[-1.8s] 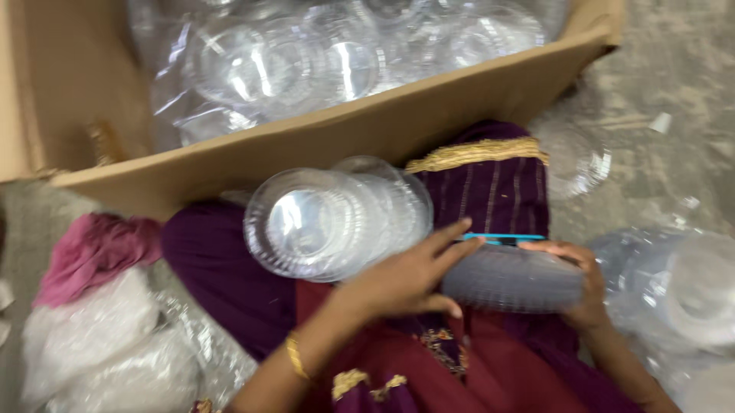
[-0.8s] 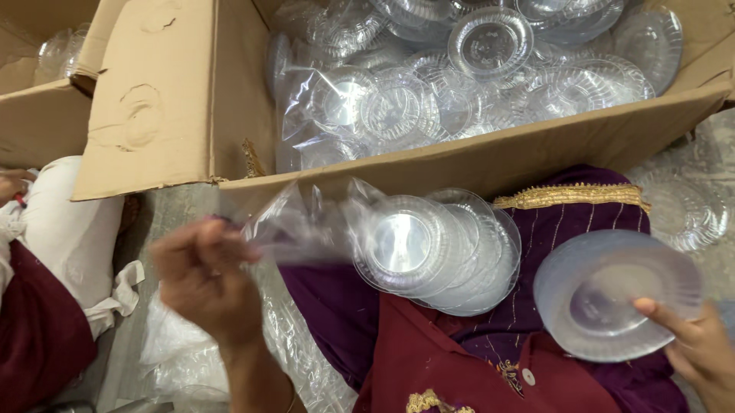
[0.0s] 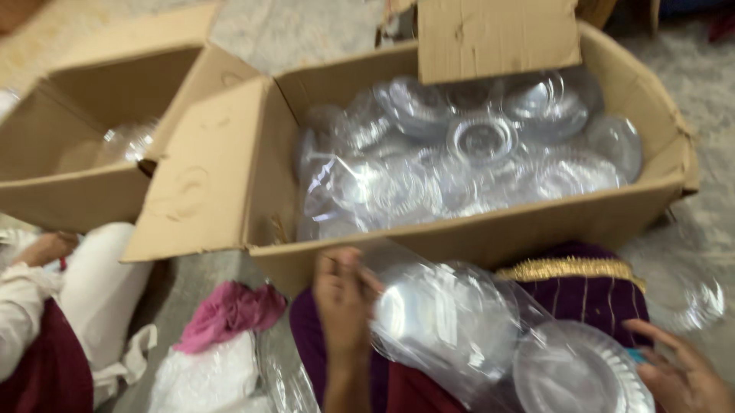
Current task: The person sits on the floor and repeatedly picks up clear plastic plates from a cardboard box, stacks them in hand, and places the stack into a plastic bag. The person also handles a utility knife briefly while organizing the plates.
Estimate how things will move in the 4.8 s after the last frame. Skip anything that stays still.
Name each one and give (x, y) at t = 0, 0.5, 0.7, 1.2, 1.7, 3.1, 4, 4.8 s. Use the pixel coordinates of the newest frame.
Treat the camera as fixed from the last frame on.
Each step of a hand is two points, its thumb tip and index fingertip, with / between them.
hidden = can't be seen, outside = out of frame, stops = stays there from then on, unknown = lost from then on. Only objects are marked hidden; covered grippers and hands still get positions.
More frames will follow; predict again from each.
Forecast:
thick stack of clear plastic plates: (578, 374) (578, 374) (578, 374) (578, 374) (578, 374) (578, 374) outside (570, 402)
clear plastic bag: (448, 315) (451, 278) (467, 294) (438, 288) (436, 276) (498, 305) (329, 158) (532, 265)
left hand: (347, 253)/(359, 257) (341, 263)/(329, 251) (467, 311)/(463, 294) (466, 330)/(456, 319) (449, 308)/(425, 290) (452, 354)/(456, 286) (378, 186)/(368, 138) (483, 320)/(508, 287)
right hand: (637, 356)/(630, 323) (552, 283)/(529, 280) (501, 306)/(485, 286) (483, 329)/(485, 266) (474, 305)/(476, 290) (634, 355)/(618, 319) (621, 411)/(618, 371) (580, 394)/(597, 318)

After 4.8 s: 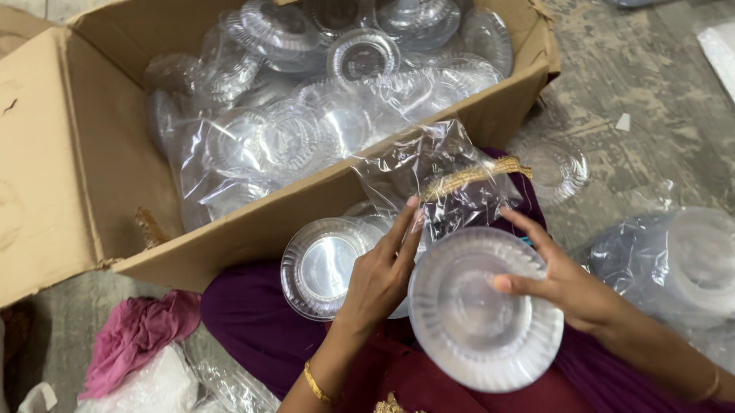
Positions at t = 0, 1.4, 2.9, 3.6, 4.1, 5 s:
thick stack of clear plastic plates: (485, 307) (478, 190) (577, 120) (640, 155) (647, 155) hidden
clear plastic bag: (436, 184) (455, 197) (538, 153) (621, 178) (637, 177) hidden
left hand: (406, 249)/(419, 211) (499, 317)/(519, 303) (461, 240)/(467, 190) (489, 330)/(504, 314) (493, 329)/(508, 317) (524, 243)/(530, 229)
right hand: (497, 284)/(500, 213) (489, 214)/(487, 206) (575, 163)/(553, 155) (643, 171)/(611, 194) (651, 179)/(636, 203) (387, 411)/(367, 397)

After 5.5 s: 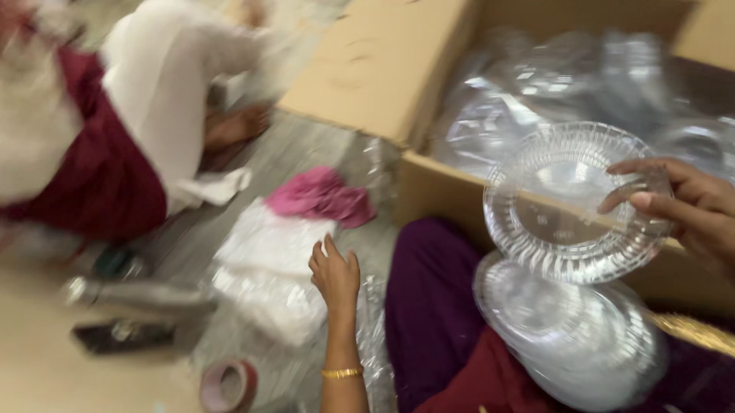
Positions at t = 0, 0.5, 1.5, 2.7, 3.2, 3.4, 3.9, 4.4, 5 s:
a few clear plastic plates: (577, 202) (471, 235) (501, 233) outside hidden hidden hidden hidden hidden
clear plastic plate: hidden hidden hidden hidden hidden hidden (346, 391) (319, 233) (521, 233)
left hand: (352, 247)/(330, 227) (341, 248)/(344, 231) (347, 249)/(353, 226) (379, 256)/(368, 240) (340, 322)/(325, 299) (311, 377)/(301, 346) (329, 372)/(309, 357) (282, 255)/(278, 250) (457, 223)/(451, 212)
right hand: (646, 197)/(622, 175) (517, 233)/(502, 209) (540, 210)/(536, 202) outside (598, 192)/(591, 179) (614, 182)/(606, 174) unknown

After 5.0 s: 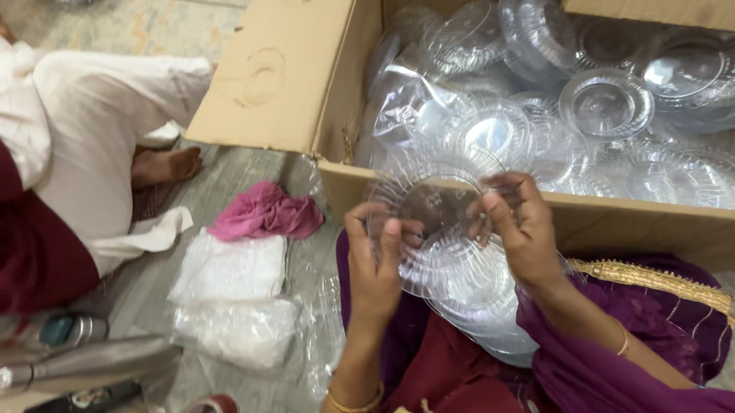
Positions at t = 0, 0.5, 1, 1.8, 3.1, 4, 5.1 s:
clear plastic plate: (442, 220) (354, 21) hidden hidden hidden hidden hidden
thin stack of clear plastic plates: hidden hidden hidden hidden (676, 312) (614, 324) (687, 313)
left hand: (384, 222)/(381, 210) (368, 250)/(374, 241) (373, 248)/(379, 238) (432, 253)/(422, 230) (447, 253)/(457, 247) (543, 275)/(552, 263) (455, 238)/(443, 222)
right hand: (486, 196)/(478, 182) outside/(390, 13) (410, 152)/(397, 146) (566, 372)/(553, 330) outside (660, 322)/(659, 297) outside

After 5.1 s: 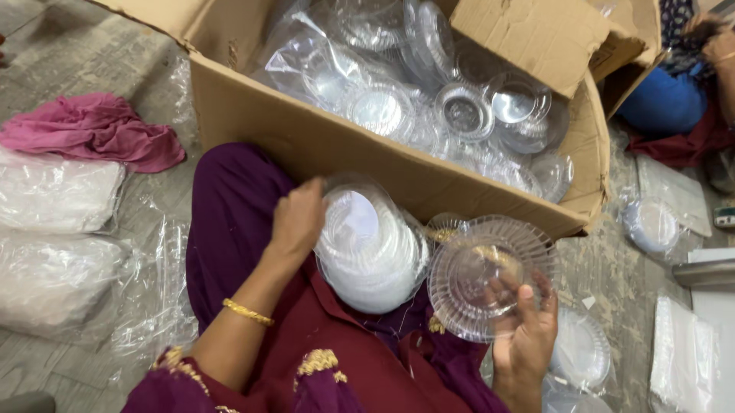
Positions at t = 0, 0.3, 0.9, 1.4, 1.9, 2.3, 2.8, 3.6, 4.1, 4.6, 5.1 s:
thin stack of clear plastic plates: (491, 279) (459, 280) (481, 279) (453, 283) (470, 280) (461, 270) (459, 282) (442, 286) (470, 284) (470, 280) (498, 279)
left hand: (331, 204)/(323, 188) (406, 238)/(422, 224) (359, 202)/(362, 190) (327, 204)/(318, 187) (316, 167)/(316, 163) (400, 204)/(397, 192) (415, 220)/(421, 213) (402, 217)/(414, 217) (315, 181)/(314, 179) (361, 188)/(338, 170) (354, 212)/(334, 192)
right hand: (525, 288)/(535, 273) (494, 281)/(503, 264) (514, 287)/(526, 272) (489, 284)/(499, 268) (506, 284)/(516, 268) (492, 276)/(507, 260) (488, 275)/(499, 256) (475, 275)/(483, 258) (506, 283)/(517, 268) (505, 281)/(517, 267) (534, 290)/(549, 278)

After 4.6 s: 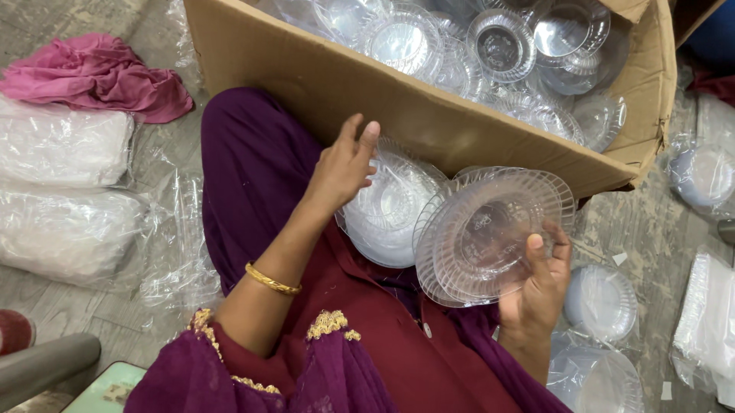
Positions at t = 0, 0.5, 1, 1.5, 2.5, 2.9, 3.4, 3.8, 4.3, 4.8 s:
thin stack of clear plastic plates: (495, 236) (526, 235) (527, 241) (389, 272) (373, 264) (382, 266) (373, 264) (380, 263) stops
left hand: (380, 137)/(355, 117) (373, 164)/(351, 142) (354, 135)/(357, 120) (390, 189)/(418, 192) (362, 179)/(392, 202) (370, 173)/(404, 183) (363, 174)/(394, 201) (367, 166)/(408, 182) (362, 177)/(398, 203) (366, 171)/(404, 195)
right hand: (535, 238)/(549, 223) (566, 247)/(583, 235) (567, 250)/(584, 238) (458, 247)/(454, 222) (435, 196)/(447, 183) (504, 218)/(500, 208) (504, 209)/(506, 203) (551, 233)/(552, 224) (487, 205)/(497, 195) (516, 235)/(509, 224)

